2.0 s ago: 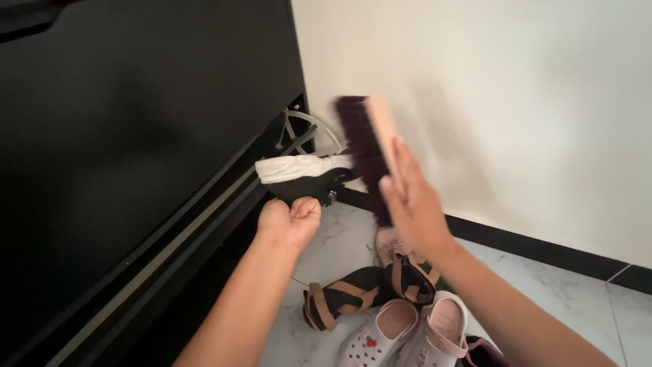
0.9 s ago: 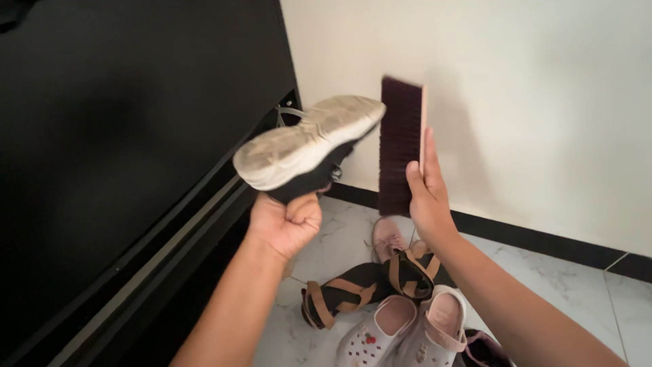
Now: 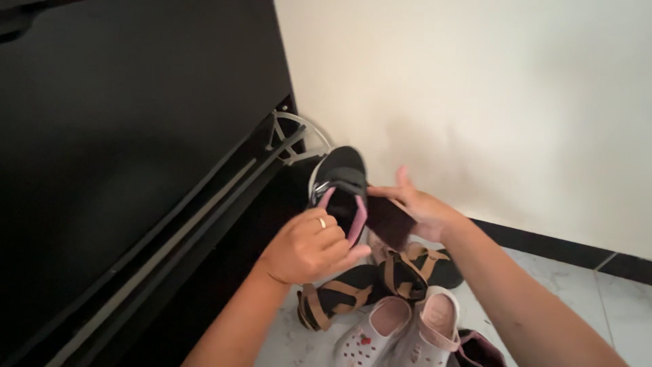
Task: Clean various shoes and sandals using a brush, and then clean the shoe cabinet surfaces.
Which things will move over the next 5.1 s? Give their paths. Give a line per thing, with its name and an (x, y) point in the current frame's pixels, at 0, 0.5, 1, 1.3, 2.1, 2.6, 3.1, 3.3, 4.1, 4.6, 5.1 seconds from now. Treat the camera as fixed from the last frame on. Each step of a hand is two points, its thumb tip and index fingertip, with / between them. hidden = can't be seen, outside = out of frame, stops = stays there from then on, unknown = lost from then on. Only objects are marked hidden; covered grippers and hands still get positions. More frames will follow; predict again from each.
wooden brush with dark bristles: (389, 219) (399, 170) (415, 123) (415, 118) (371, 128) (377, 131) (374, 120) (309, 161) (327, 172) (313, 202) (373, 175)
black sneaker with white sole and pink lining: (339, 192) (372, 180) (363, 176) (356, 170) (302, 158) (308, 161) (295, 174) (290, 174) (311, 197) (292, 172) (293, 210)
left hand: (366, 250)/(334, 254) (342, 215)/(329, 222) (336, 197)/(335, 192) (339, 218)/(345, 206) (294, 183)/(295, 178) (301, 185)/(305, 180) (327, 202)/(318, 221) (322, 204)/(314, 218) (280, 192)/(290, 194) (264, 185)/(287, 169) (268, 200)/(275, 196)
right hand: (404, 168)/(366, 194) (406, 154)/(394, 154) (393, 168)/(396, 164) (396, 155)/(394, 152) (382, 161)/(386, 114) (377, 166)/(379, 121) (379, 171)/(375, 126) (360, 208)/(336, 164) (358, 201)/(353, 156) (352, 225)/(327, 195) (386, 196)/(384, 164)

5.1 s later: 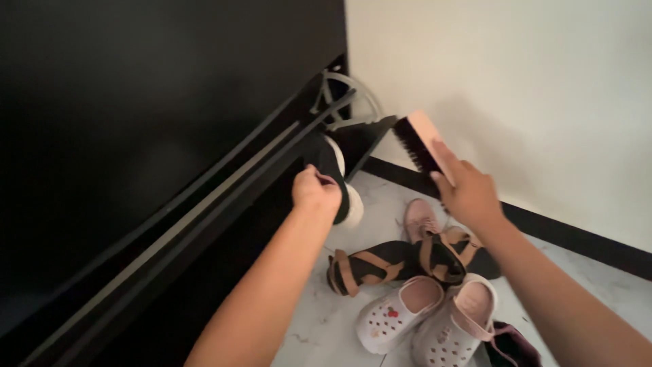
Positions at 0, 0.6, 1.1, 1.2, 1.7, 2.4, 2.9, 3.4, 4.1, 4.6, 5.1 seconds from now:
wooden brush with dark bristles: (423, 151) (379, 158) (393, 176) (403, 173) (502, 243) (539, 315) (536, 318) (554, 352) (563, 336) (569, 318) outside
black sneaker with white sole and pink lining: (331, 178) (251, 241) (248, 247) (268, 230) (277, 200) (270, 197) stops
black sneaker with white sole and pink lining: (511, 349) (511, 349) (511, 349) (511, 349) (511, 349) (511, 349) (511, 349) (511, 349) outside outside (502, 100)
left hand: (306, 166)/(313, 163) (249, 187)/(249, 190) (248, 227)/(236, 207) (267, 213)/(251, 197) (283, 195)/(274, 181) (448, 274)/(455, 265) outside/(529, 364) outside outside/(542, 346) outside/(537, 352) (474, 123)/(464, 122)
right hand: (434, 175)/(437, 140) (391, 177)/(396, 140) (397, 192)/(401, 157) (410, 188)/(417, 153) (516, 276)/(523, 270) (540, 342)/(549, 322) (535, 351)/(548, 315) outside (547, 340)/(545, 352) (570, 336)/(562, 338) (622, 88)/outside

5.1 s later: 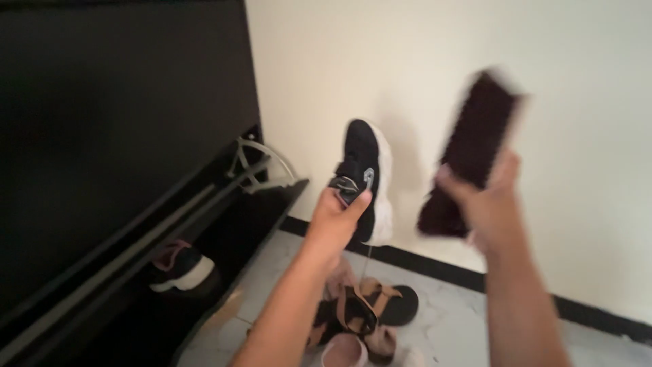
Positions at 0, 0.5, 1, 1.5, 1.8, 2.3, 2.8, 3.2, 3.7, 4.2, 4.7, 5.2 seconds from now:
wooden brush with dark bristles: (474, 153) (294, 213) (320, 202) (327, 197) (352, 196) (339, 181) (378, 205) (363, 179) (371, 173) (333, 186) (321, 186) (300, 194)
black sneaker with white sole and pink lining: (365, 181) (265, 160) (286, 176) (290, 187) (296, 181) (293, 173) (331, 184) (324, 190) (323, 190) (277, 197) (262, 187) (255, 185)
left hand: (360, 191)/(356, 188) (270, 185)/(266, 178) (314, 199)/(301, 200) (312, 204)/(297, 212) (333, 219)/(312, 207) (323, 194)/(294, 191) (318, 218)/(318, 197) (320, 210)/(318, 188) (299, 177)/(321, 192) (296, 181)/(313, 194) (311, 202)/(295, 213) (307, 208)/(301, 209)
right hand: (441, 171)/(487, 145) (306, 214)/(318, 175) (319, 205)/(335, 162) (334, 193)/(350, 153) (354, 186)/(372, 154) (343, 182)/(363, 138) (421, 173)/(386, 179) (363, 182)/(366, 157) (366, 187)/(379, 151) (342, 190)/(350, 151) (335, 202)/(336, 162) (317, 214)/(314, 166)

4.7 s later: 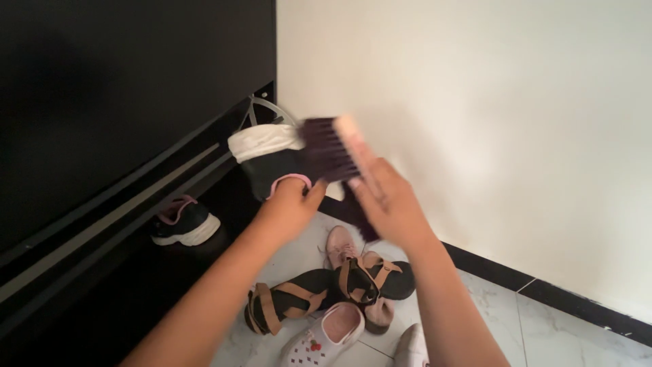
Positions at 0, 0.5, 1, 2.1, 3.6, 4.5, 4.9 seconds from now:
wooden brush with dark bristles: (341, 165) (319, 173) (344, 169) (349, 171) (321, 200) (352, 222) (374, 242)
black sneaker with white sole and pink lining: (280, 161) (274, 159) (288, 154) (297, 160) (258, 179) (218, 199) (219, 199)
left hand: (324, 181)/(306, 190) (321, 186)/(312, 186) (325, 187)/(298, 209) (258, 177)/(289, 166) (281, 228)/(282, 200) (222, 189)/(219, 182) (295, 193)/(289, 184)
right hand: (354, 184)/(360, 142) (335, 195)/(337, 143) (352, 181)/(371, 126) (357, 193)/(368, 170) (319, 193)/(302, 199) (352, 208)/(340, 215) (376, 224)/(369, 227)

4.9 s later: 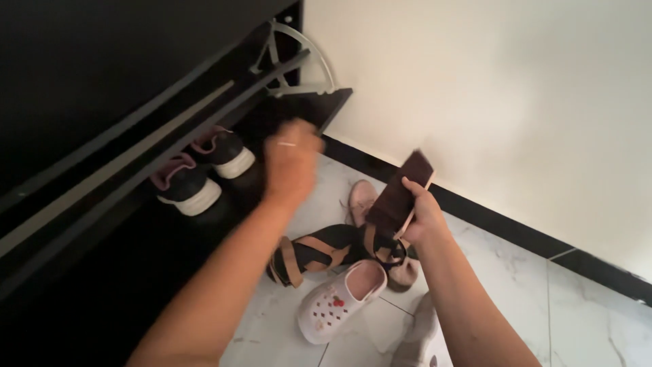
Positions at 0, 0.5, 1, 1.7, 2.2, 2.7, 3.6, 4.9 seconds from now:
wooden brush with dark bristles: (400, 199) (431, 203) (432, 167) (461, 64) (530, 54) (535, 44) (395, 63) (359, 121)
black sandal with tan straps: (314, 254) (319, 251) (317, 253) (408, 114) (435, 83) (448, 53) (370, 78) (292, 96)
left hand: (315, 142)/(308, 132) (304, 273)/(310, 224) (319, 240)/(302, 231) (356, 121)/(337, 100) (362, 88)/(353, 83) (346, 59)/(360, 81) (319, 83)/(349, 127) (281, 65)/(313, 85)
right hand: (404, 180)/(395, 183) (440, 190)/(427, 190) (441, 158)/(435, 155) (458, 104)/(493, 61) (516, 92)/(598, 31) (539, 80)/(620, 19) (414, 133)/(424, 80) (379, 174)/(389, 115)

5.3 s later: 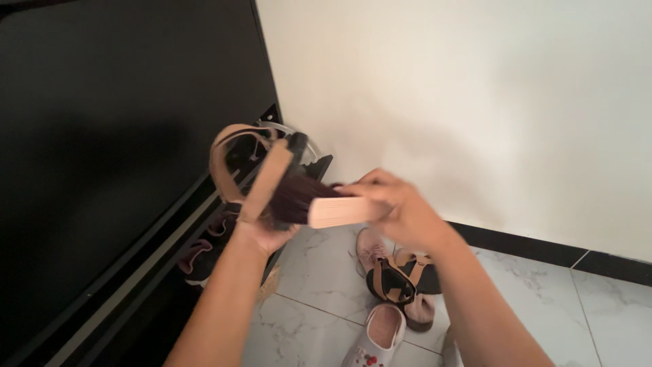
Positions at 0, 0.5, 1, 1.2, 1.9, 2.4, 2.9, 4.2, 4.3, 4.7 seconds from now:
wooden brush with dark bristles: (326, 204) (344, 199) (356, 186) (374, 169) (402, 129) (375, 155) (431, 140) (361, 174) (339, 217) (355, 180)
black sandal with tan straps: (267, 178) (283, 177) (285, 169) (285, 161) (287, 165) (334, 198) (338, 208) (287, 185) (283, 185) (304, 204)
left hand: (273, 169)/(293, 176) (283, 174)/(302, 174) (285, 176)/(296, 167) (292, 180)/(289, 156) (284, 181)/(281, 153) (324, 216)/(329, 191) (320, 221)/(333, 189) (264, 181)/(292, 176) (259, 182)/(287, 177) (279, 200)/(302, 191)
right hand: (374, 228)/(337, 190) (403, 209)/(369, 186) (404, 211)/(382, 185) (410, 192)/(396, 164) (414, 181)/(420, 138) (403, 195)/(398, 158) (417, 180)/(448, 149) (391, 210)/(378, 171) (380, 233)/(366, 200) (389, 214)/(375, 178)

